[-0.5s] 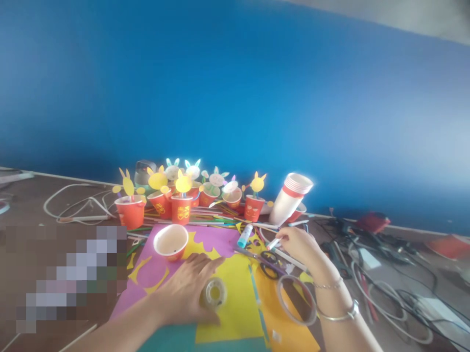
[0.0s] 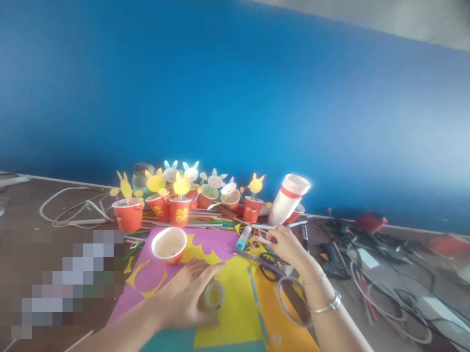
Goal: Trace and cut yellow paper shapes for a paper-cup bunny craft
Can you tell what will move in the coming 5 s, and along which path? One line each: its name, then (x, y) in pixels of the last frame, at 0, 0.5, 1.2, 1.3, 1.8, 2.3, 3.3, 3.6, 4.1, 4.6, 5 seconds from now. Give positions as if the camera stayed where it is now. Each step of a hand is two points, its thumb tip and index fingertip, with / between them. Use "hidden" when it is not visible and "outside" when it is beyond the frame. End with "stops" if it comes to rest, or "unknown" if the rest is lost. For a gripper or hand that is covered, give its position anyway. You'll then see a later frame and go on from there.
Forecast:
small clear tape roll: (213, 296) (213, 296) (213, 296) (213, 296) (213, 296) (213, 296) (213, 296) (212, 313) (214, 316) (212, 302) (213, 301)
white pen with purple end: hidden hidden hidden hidden hidden hidden (264, 262) (256, 253) (238, 329) (237, 327) (238, 332)
large yellow paper sheet with cut edges: (231, 301) (231, 301) (231, 301) (231, 301) (231, 301) (231, 301) (231, 301) (231, 301) (219, 279) (218, 271) (217, 270)
left hand: (212, 322)/(225, 266) (212, 327)/(226, 268) (208, 325)/(225, 268) (208, 325)/(225, 269) (208, 328)/(225, 269) (215, 327)/(225, 267) (212, 340)/(228, 278) (213, 345)/(223, 287) (215, 339)/(221, 299) (211, 329)/(220, 289) (206, 331)/(215, 291)

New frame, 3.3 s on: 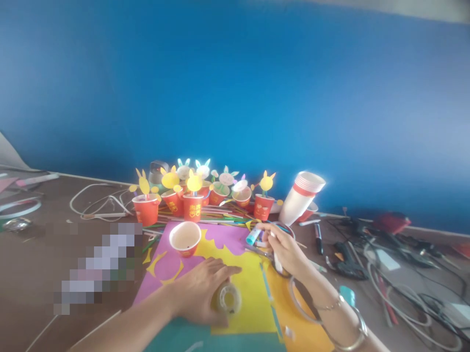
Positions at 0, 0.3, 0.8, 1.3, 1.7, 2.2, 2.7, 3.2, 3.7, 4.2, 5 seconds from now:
white pen with purple end: (277, 258) (269, 249) (252, 320) (251, 318) (253, 323) (267, 309) (271, 265) (244, 260) (237, 258) (242, 261) (271, 310)
large yellow paper sheet with cut edges: (242, 291) (242, 291) (233, 271) (232, 264) (231, 261) stops
left hand: (227, 328)/(241, 272) (229, 332)/(237, 280) (230, 327)/(235, 291) (226, 318)/(233, 281) (221, 320)/(229, 283) (233, 313)/(239, 298) (229, 311)/(242, 298) (228, 313)/(237, 299) (229, 313)/(239, 298) (228, 310)/(240, 298) (228, 309)/(241, 299)
right hand: (270, 238)/(257, 227) (260, 264)/(250, 252) (250, 300)/(234, 281) (251, 296)/(236, 281) (251, 304)/(242, 299) (250, 292)/(256, 285) (251, 265)/(252, 273) (233, 257)/(239, 266) (230, 263)/(234, 268) (233, 264)/(240, 268) (250, 294)/(262, 311)

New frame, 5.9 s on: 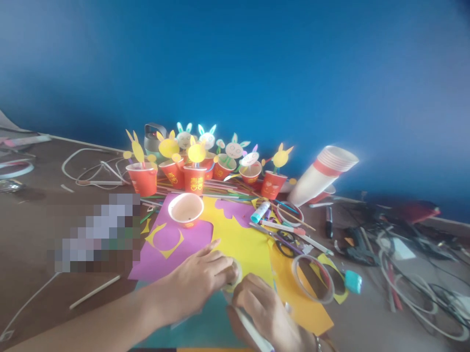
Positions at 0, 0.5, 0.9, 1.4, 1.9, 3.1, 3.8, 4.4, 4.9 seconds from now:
white pen with purple end: (253, 331) (246, 333) (264, 326) (275, 310) (286, 282) (240, 276) (247, 257) (215, 257) (198, 266)
left hand: (224, 281)/(239, 283) (225, 281)/(240, 281) (224, 281)/(237, 284) (224, 279)/(237, 285) (224, 281)/(236, 284) (231, 308)/(242, 282) (231, 305)/(242, 280) (233, 304)/(236, 292) (232, 306)/(239, 286)
right hand: (237, 304)/(240, 318) (238, 301)/(241, 323) (245, 301)/(248, 312) (254, 293)/(260, 303) (262, 270)/(252, 267) (249, 273)/(227, 260) (233, 258)/(228, 249) (208, 266)/(222, 271) (199, 277)/(208, 277)

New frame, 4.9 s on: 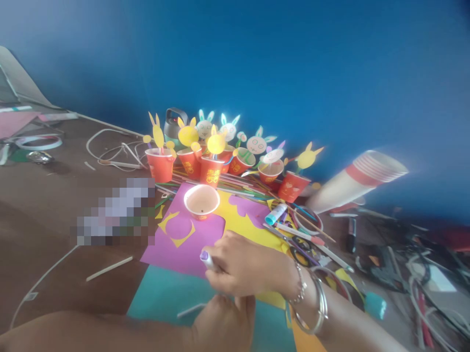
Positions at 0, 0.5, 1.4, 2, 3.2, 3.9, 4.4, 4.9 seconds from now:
small clear tape roll: hidden hidden hidden (235, 274) (236, 271) (236, 271) (246, 272) (244, 267)
white pen with purple end: (209, 261) (208, 261) (213, 247) (223, 238) (262, 247) (288, 254) (289, 259) (291, 257)
left hand: (238, 306)/(247, 286) (241, 304)/(247, 284) (243, 307)/(255, 283) (239, 305)/(253, 280) (232, 306)/(249, 278) (228, 305)/(252, 278) (242, 293)/(247, 288) (235, 280)/(248, 285)
right hand: (211, 273)/(219, 274) (211, 273)/(217, 271) (214, 255)/(222, 260) (220, 245)/(239, 249) (254, 242)/(260, 253) (281, 246)/(270, 241) (282, 249)/(268, 249) (283, 248)/(270, 249)

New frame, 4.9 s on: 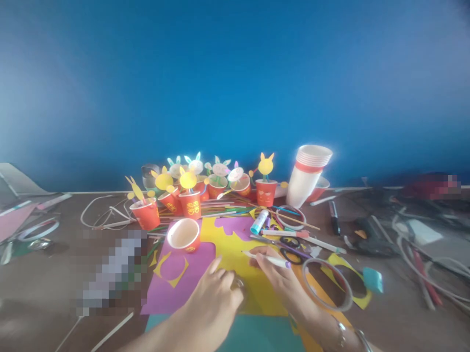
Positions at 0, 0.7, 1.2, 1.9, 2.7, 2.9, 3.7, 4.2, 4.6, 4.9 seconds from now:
small clear tape roll: (236, 285) (234, 262) (255, 286) (261, 297) (259, 296) (258, 296) (258, 298) stops
white pen with purple end: (269, 259) (269, 257) (277, 255) (284, 256) (292, 312) (289, 316) (289, 320) (288, 327) (288, 342) (276, 347)
left hand: (230, 301)/(244, 302) (230, 258)/(230, 240) (248, 305)/(258, 267) (254, 317)/(258, 273) (261, 316)/(259, 293) (262, 315)/(259, 292) (262, 319)/(260, 292) (260, 320)/(260, 292) (256, 319)/(261, 293) (254, 319)/(261, 292)
right hand: (257, 253)/(253, 258) (260, 251)/(252, 256) (268, 246)/(258, 245) (277, 250)/(268, 248) (279, 303)/(272, 307) (276, 307)/(270, 310) (276, 310)/(269, 312) (273, 312)/(267, 313) (268, 316)/(270, 322) (264, 315)/(270, 322)

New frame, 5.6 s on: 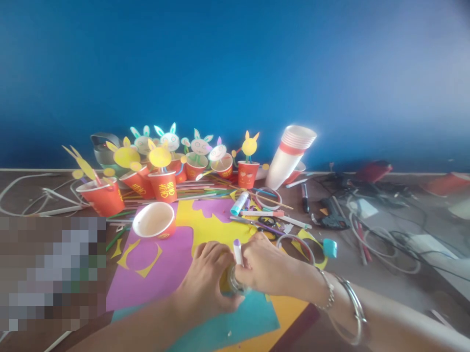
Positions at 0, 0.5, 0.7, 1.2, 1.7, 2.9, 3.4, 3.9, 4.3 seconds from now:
small clear tape roll: (235, 280) (236, 277) (237, 278) (240, 276) (238, 277) (239, 277) (244, 279) stops
white pen with purple end: (238, 255) (252, 275) (252, 274) (267, 248) (264, 281) (278, 248) (265, 262) (264, 265) (262, 264)
left hand: (235, 292)/(240, 268) (234, 290)/(237, 272) (234, 289)/(238, 270) (237, 299)/(239, 267) (237, 296)/(238, 269) (237, 299)/(239, 267) (242, 302)/(243, 264) (244, 302)/(254, 258) (243, 302)/(253, 260)
right hand: (245, 266)/(257, 270) (246, 274)/(249, 287) (247, 270)/(249, 283) (256, 247)/(254, 255) (253, 281)/(253, 286) (267, 248)/(255, 241) (267, 277)/(248, 258) (259, 279)/(246, 263) (262, 280)/(245, 264)

